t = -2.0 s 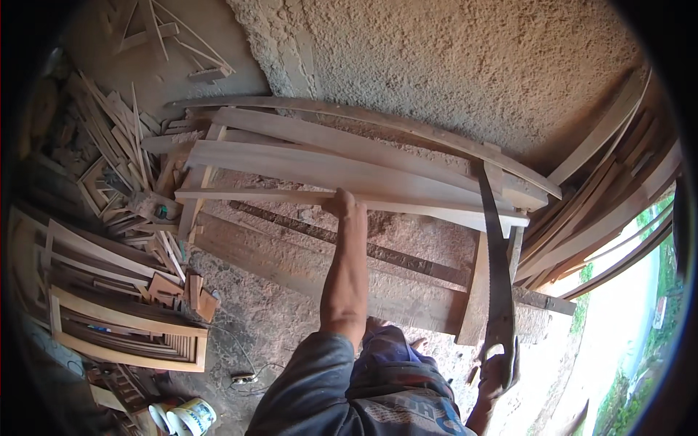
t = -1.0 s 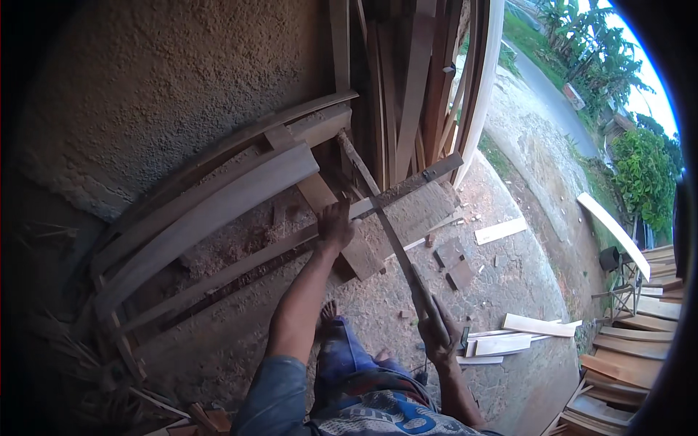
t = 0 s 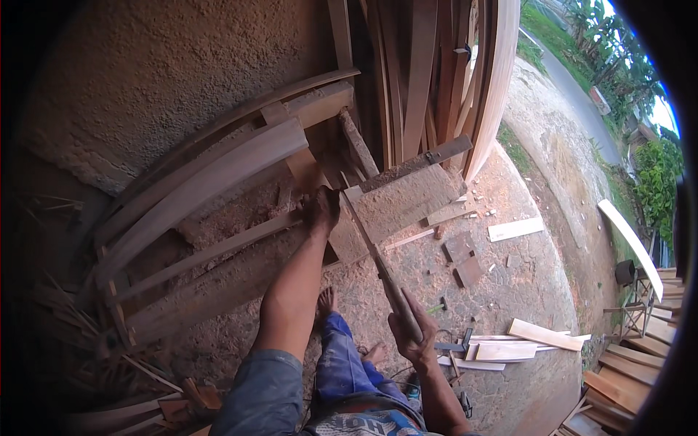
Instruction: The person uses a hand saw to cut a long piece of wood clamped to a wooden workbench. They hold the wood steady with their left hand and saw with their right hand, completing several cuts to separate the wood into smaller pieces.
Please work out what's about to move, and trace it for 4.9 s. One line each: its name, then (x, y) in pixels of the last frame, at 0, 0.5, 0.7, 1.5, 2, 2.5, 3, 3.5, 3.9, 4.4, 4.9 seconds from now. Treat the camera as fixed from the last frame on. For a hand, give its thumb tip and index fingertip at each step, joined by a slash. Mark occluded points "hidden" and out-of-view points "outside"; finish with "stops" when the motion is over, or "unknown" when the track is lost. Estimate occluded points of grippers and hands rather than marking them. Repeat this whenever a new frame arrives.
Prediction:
hand saw: (381, 265) (378, 255) (380, 264) (368, 228) (369, 226) (371, 230) (369, 232) (370, 232) (378, 281) (379, 287) (381, 290)
left hand: (337, 191)/(328, 195) (338, 191)/(328, 194) (337, 190)/(326, 195) (338, 198)/(334, 192) (334, 206)/(333, 199) (334, 203)/(330, 193) (327, 206)/(328, 193) (336, 204)/(335, 195) (327, 203)/(324, 192) stops
right hand: (392, 318)/(405, 291) (386, 308)/(402, 278) (392, 320)/(406, 291) (369, 258)/(379, 230) (373, 259)/(382, 234) (379, 266)/(388, 242) (377, 274)/(385, 250) (372, 266)/(379, 244) (395, 346)/(402, 321) (397, 341)/(398, 317) (399, 351)/(404, 329)

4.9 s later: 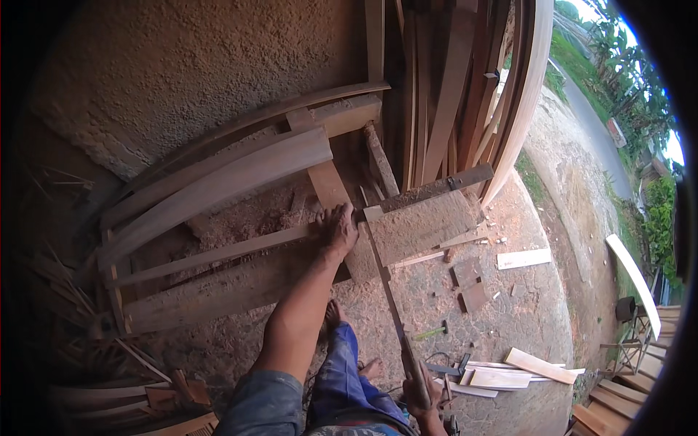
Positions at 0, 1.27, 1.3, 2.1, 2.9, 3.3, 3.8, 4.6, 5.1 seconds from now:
hand saw: (394, 311) (387, 231) (390, 239) (398, 304) (429, 282) (420, 256) (442, 256) (454, 261) (401, 263)
narrow wooden strip: (242, 249) (248, 239) (248, 240) (244, 244) (241, 250) (233, 253) (106, 146) (243, 251) (235, 250)
left hand: (347, 218)/(349, 208) (361, 219)/(360, 209) (360, 219)/(359, 209) (357, 213)/(354, 209) (204, 253)/(195, 271) (166, 253)/(173, 252) (118, 198)/(122, 196) (213, 267)/(207, 243) (362, 216)/(358, 204)
right hand: (403, 373)/(411, 352) (387, 274)/(397, 250) (387, 275)/(398, 251) (406, 366)/(416, 342) (432, 346)/(450, 321) (426, 311)/(439, 291) (444, 309)/(449, 292) (447, 311)/(465, 294) (402, 317)/(422, 293)

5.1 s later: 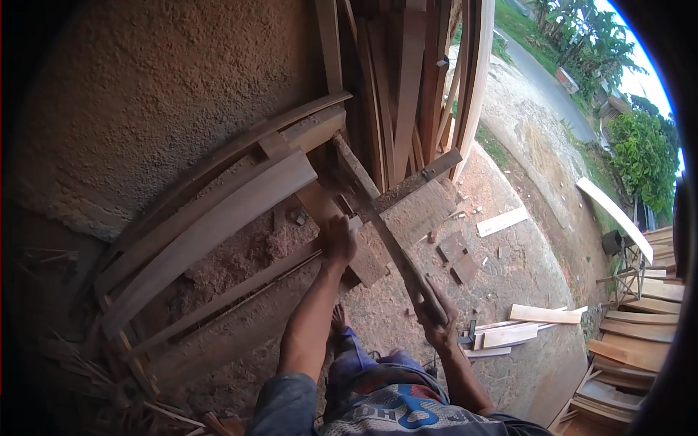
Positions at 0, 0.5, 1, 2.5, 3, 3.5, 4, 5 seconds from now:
hand saw: (401, 262) (411, 282) (411, 289) (409, 294) (409, 291) (405, 286) (404, 289) (406, 301)
left hand: (350, 227)/(344, 216) (353, 229)/(347, 227) (351, 223)/(343, 227) (345, 223)/(336, 224) (354, 228)/(343, 228) (350, 224)/(342, 225) (352, 226)/(346, 225) (343, 231)/(340, 230)
right hand: (416, 307)/(426, 282) (426, 328)/(437, 302) (424, 332)/(435, 307) (426, 335)/(431, 312) (424, 333)/(426, 310) (420, 328)/(424, 306) (421, 334)/(425, 310) (422, 345)/(427, 320)

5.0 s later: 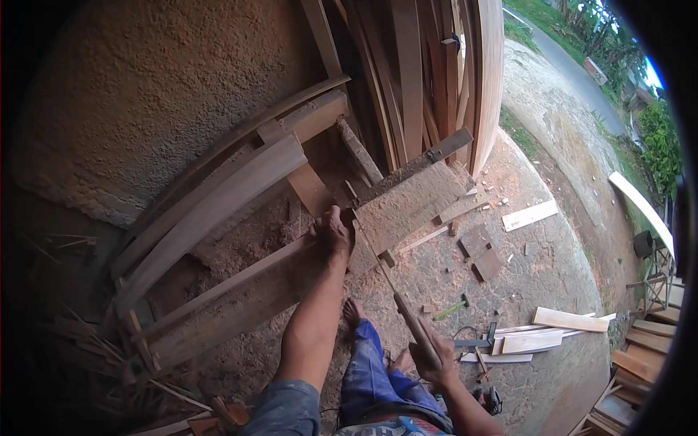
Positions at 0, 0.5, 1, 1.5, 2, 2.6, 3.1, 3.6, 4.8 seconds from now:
hand saw: (396, 294) (398, 298) (402, 299) (405, 306) (405, 306) (395, 280) (412, 270) (425, 263) (524, 223)
narrow wooden strip: (240, 277) (243, 276) (244, 276) (246, 275) (244, 275) (249, 274) (250, 270) (302, 249) (334, 42)
left hand: (342, 216)/(339, 216) (344, 211)/(340, 214) (349, 211)/(344, 215) (350, 213)/(346, 216) (347, 211)/(342, 216) (353, 210)/(347, 214) (341, 217)/(335, 207) (250, 240)/(247, 247) (356, 45)/(342, 51)
right hand: (410, 347)/(419, 320) (418, 356)/(426, 331) (417, 351)/(424, 326) (422, 364)/(433, 338) (425, 365)/(434, 338) (412, 333)/(418, 304) (426, 326)/(438, 301) (451, 320)/(460, 294) (523, 299)/(538, 274)

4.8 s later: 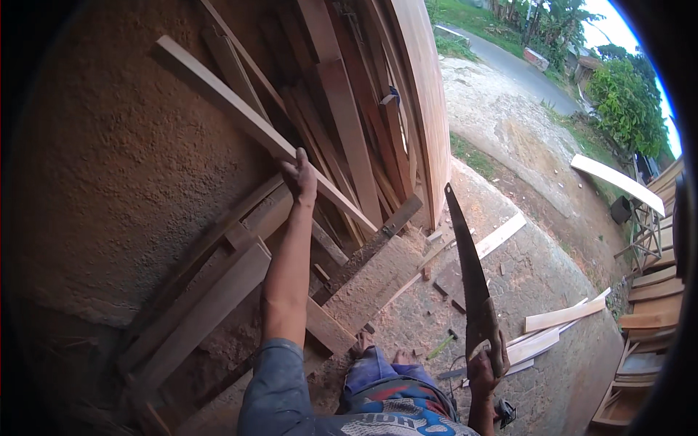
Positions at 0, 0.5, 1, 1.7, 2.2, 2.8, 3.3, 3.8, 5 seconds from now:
hand saw: (477, 289) (465, 276) (393, 274) (372, 296) (399, 330) (408, 338) (376, 341) (371, 348) (367, 342)
narrow wooden strip: (278, 144) (346, 160) (340, 159) stops
wide wooden plank: (200, 318) (200, 318) (200, 316) (244, 356) (232, 385) (209, 393) (218, 393) (247, 403) (254, 403)
left hand: (298, 149)/(288, 153) (357, 178)/(362, 177) (202, 338)/(211, 336) (223, 367)/(228, 364) (258, 358)/(242, 359) (312, 290)/(298, 279) (323, 297)/(312, 292) (319, 284)/(305, 287) (318, 285)/(305, 288)
right hand: (484, 354)/(496, 328) (477, 340)/(489, 318) (422, 329)/(431, 304) (404, 341)/(407, 315) (434, 372)/(438, 347) (437, 376)/(442, 355) (397, 377)/(404, 353) (392, 383)/(399, 359) (389, 378)/(391, 355)

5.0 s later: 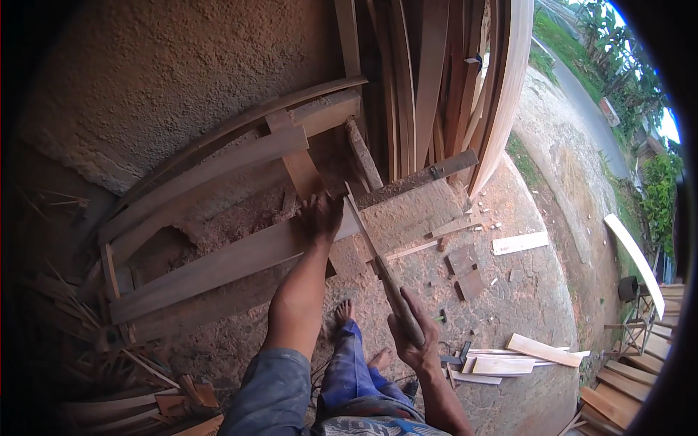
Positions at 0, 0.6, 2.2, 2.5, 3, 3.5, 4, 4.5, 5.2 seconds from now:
hand saw: (383, 268) (390, 278) (371, 235) (376, 237) (376, 235) (377, 235) (378, 237) (372, 234) (373, 249)
left hand: (343, 196)/(326, 197) (344, 196)/(328, 199) (335, 214)/(331, 203) (336, 216)/(330, 203) (337, 216)/(331, 204) (339, 215)/(333, 204) (339, 214)/(333, 203) (341, 216)/(330, 202) (335, 214)/(328, 204)
right hand: (392, 320)/(404, 293) (402, 335)/(415, 308) (376, 268)/(384, 241) (379, 266)/(387, 239) (380, 261)/(387, 237) (377, 266)/(386, 239) (380, 266)/(388, 239) (375, 264)/(381, 238) (377, 285)/(384, 254)

